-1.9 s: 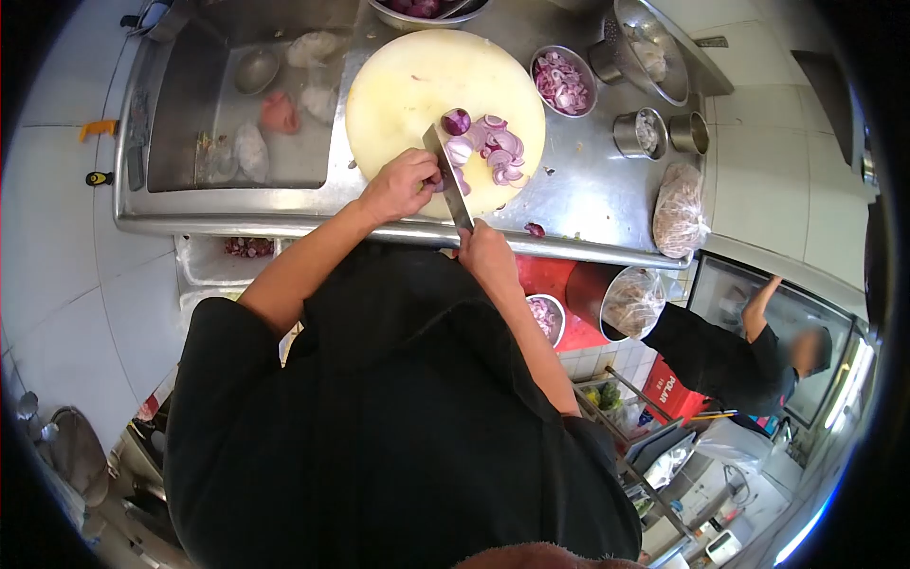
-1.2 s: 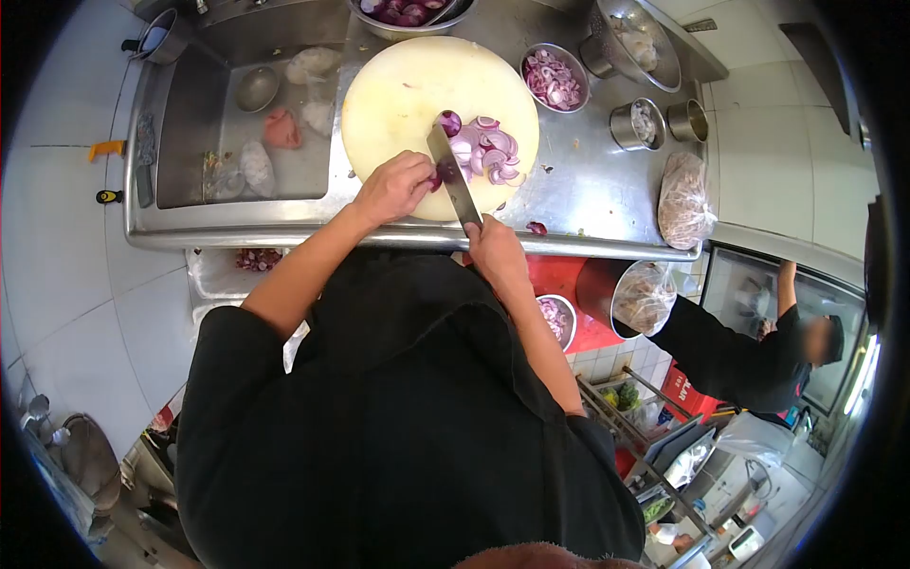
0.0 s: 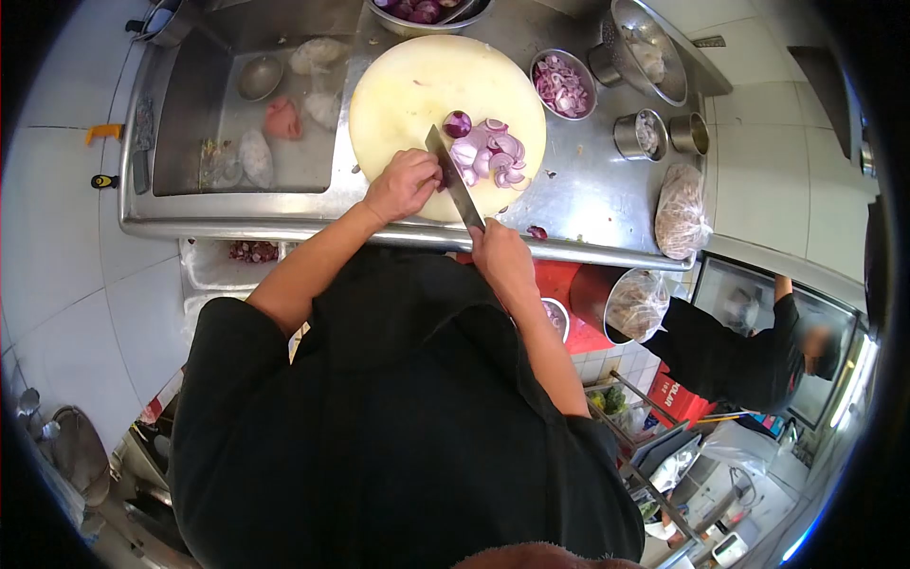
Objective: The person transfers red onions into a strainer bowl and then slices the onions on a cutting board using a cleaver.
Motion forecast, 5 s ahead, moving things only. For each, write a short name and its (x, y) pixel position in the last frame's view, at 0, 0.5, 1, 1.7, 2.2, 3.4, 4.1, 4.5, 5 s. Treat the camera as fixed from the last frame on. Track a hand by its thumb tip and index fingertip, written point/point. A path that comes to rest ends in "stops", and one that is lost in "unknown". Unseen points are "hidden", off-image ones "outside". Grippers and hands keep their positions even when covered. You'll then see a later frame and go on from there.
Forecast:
steel cleaver: (454, 178) (457, 188) (462, 195) (441, 203) (459, 194) (464, 185) (459, 187) (453, 186) (473, 174)
peeled red onion: (456, 124) (456, 124) (456, 124) (456, 124) (479, 115) (435, 106) stops
left hand: (433, 183)/(437, 176) (432, 183)/(435, 177) (431, 179)/(434, 175) (476, 155)/(480, 149) (494, 133)/(479, 113) (428, 191)/(437, 182) (427, 189)/(435, 181) (427, 189)/(433, 180) (434, 183)/(430, 165)
right hand: (474, 229)/(485, 235) (475, 241)/(487, 247) (481, 249)/(494, 255) (460, 234)/(471, 238) (479, 229)/(489, 231) (486, 238)/(497, 241) (483, 239)/(495, 244) (474, 237)/(486, 241) (492, 223)/(504, 228)

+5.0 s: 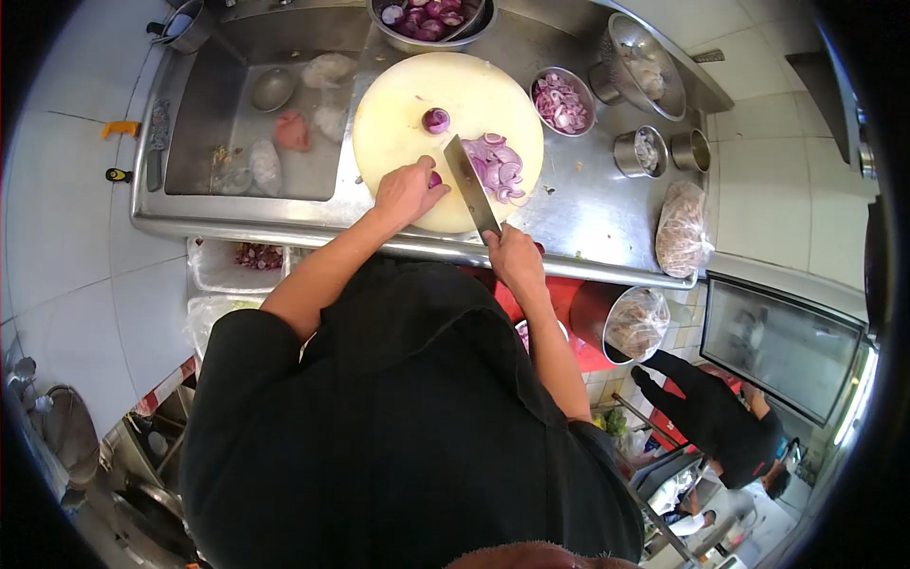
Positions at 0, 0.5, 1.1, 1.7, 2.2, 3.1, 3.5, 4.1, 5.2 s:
steel cleaver: (471, 186) (462, 197) (450, 191) (450, 196) (447, 188) (450, 198) (469, 190) (443, 195) (437, 188)
peeled red onion: (435, 121) (435, 121) (435, 121) (435, 121) (435, 121) (435, 121) (426, 128) (418, 172) (414, 184)
left hand: (432, 194)/(429, 177) (431, 194)/(437, 188) (431, 195)/(436, 187) (431, 193)/(434, 187) (429, 190)/(433, 184) (409, 126)/(410, 109) (430, 145)/(431, 116) (414, 184)/(422, 166) (404, 192)/(412, 187)
right hand: (487, 234)/(499, 240) (479, 249)/(490, 255) (467, 242)/(479, 247) (467, 249)/(479, 256) (464, 237)/(477, 244) (473, 248)/(486, 255) (482, 238)/(493, 246) (452, 252)/(463, 260) (441, 241)/(454, 247)

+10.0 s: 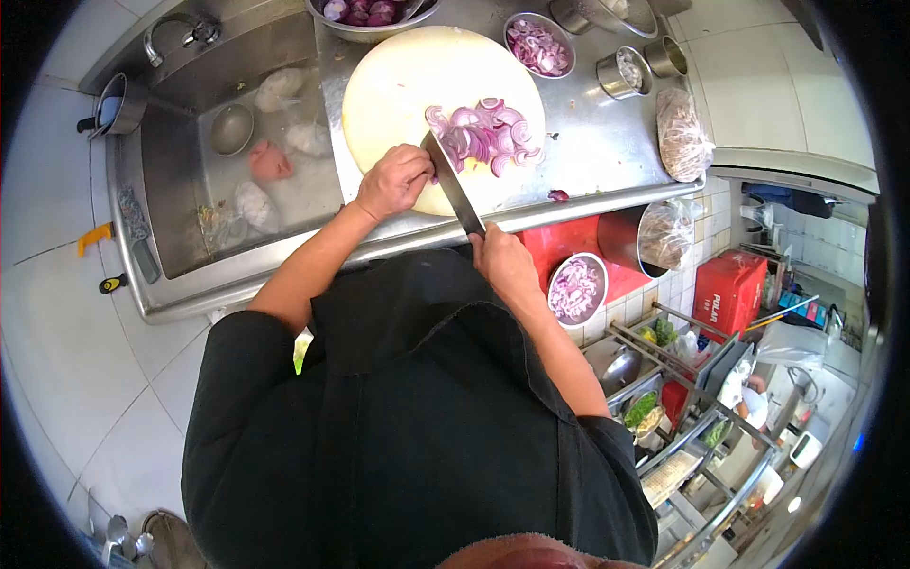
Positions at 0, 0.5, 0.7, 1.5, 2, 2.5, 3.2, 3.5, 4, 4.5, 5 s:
steel cleaver: (452, 184) (458, 156) (456, 195) (473, 186) (474, 160) (470, 178) (462, 174) (460, 173) (454, 175) (471, 168) (459, 177)
peeled red onion: hidden hidden hidden (465, 110) (453, 175) (448, 185) (447, 183) (445, 185) (444, 183) (447, 181) (452, 185)
left hand: (426, 175)/(429, 171) (430, 137)/(431, 129) (480, 146)/(473, 127) (480, 120)/(461, 97) (447, 194)/(440, 173) (445, 190)/(448, 182) (444, 190)/(446, 181) (444, 190)/(445, 182) (443, 192)/(441, 181) (453, 189)/(446, 177) (448, 189)/(449, 183)
right hand: (474, 237)/(488, 242) (489, 206)/(498, 206) (479, 216)/(486, 214) (501, 202)/(500, 199) (505, 208)/(511, 203) (500, 223)/(508, 216) (493, 222)/(503, 220) (492, 223)/(503, 222) (487, 220)/(497, 218) (501, 212)/(511, 209) (497, 223)/(507, 220)

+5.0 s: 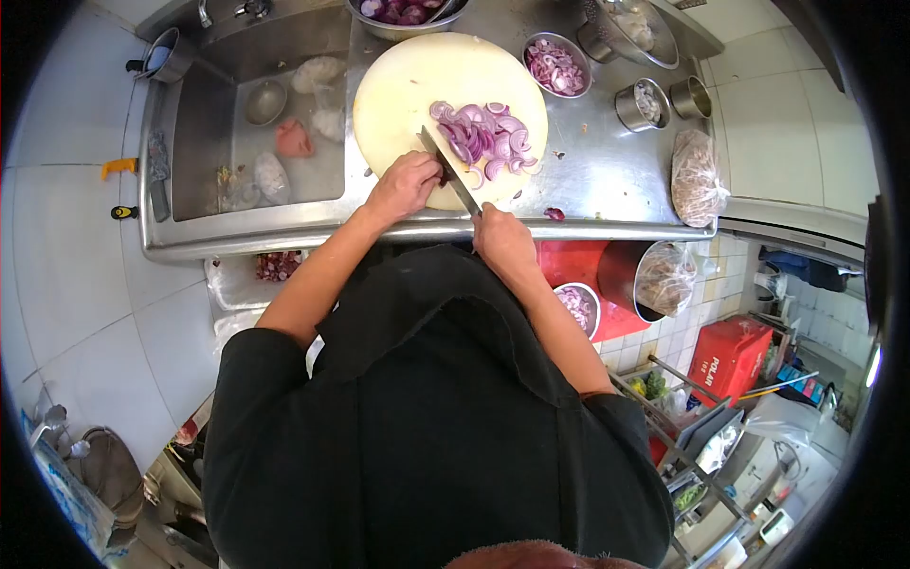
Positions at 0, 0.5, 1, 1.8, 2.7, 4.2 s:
steel cleaver: (449, 171) (451, 172) (445, 171) (475, 137) (542, 167) (520, 196)
pile of red onion slices: (485, 137) (485, 137) (485, 137) (500, 126) (493, 105) (488, 112)
left hand: (436, 180)/(438, 174) (433, 177)/(435, 174) (432, 178)/(433, 176) (445, 184)/(446, 174) (514, 163)/(522, 125) (392, 7)/outside
right hand: (478, 220)/(490, 221) (480, 219)/(491, 222) (473, 217)/(485, 220) (499, 176)/(512, 179) (572, 198)/(575, 188) (535, 250)/(544, 246)

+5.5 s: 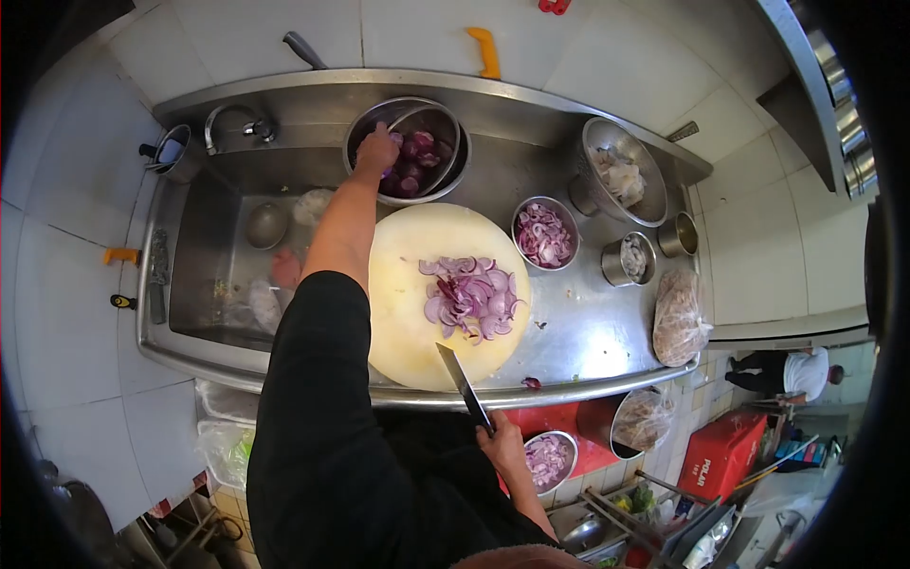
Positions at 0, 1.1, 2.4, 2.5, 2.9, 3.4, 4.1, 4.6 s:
steel cleaver: (464, 385) (468, 375) (442, 362) (459, 358) (448, 371) stops
peeled red onion: (394, 139) (383, 286) (418, 361) stops
left hand: (398, 137)/(384, 132) (388, 298)/(387, 273) (421, 369)/(422, 352) (427, 370)/(431, 353) (420, 374)/(424, 364) stops
right hand: (479, 427)/(487, 420) (479, 420)/(488, 411) (460, 401)/(472, 397) (476, 395)/(486, 396) (467, 418)/(476, 415) (462, 416)/(471, 416) (462, 420)/(473, 420) (463, 407)/(476, 404)

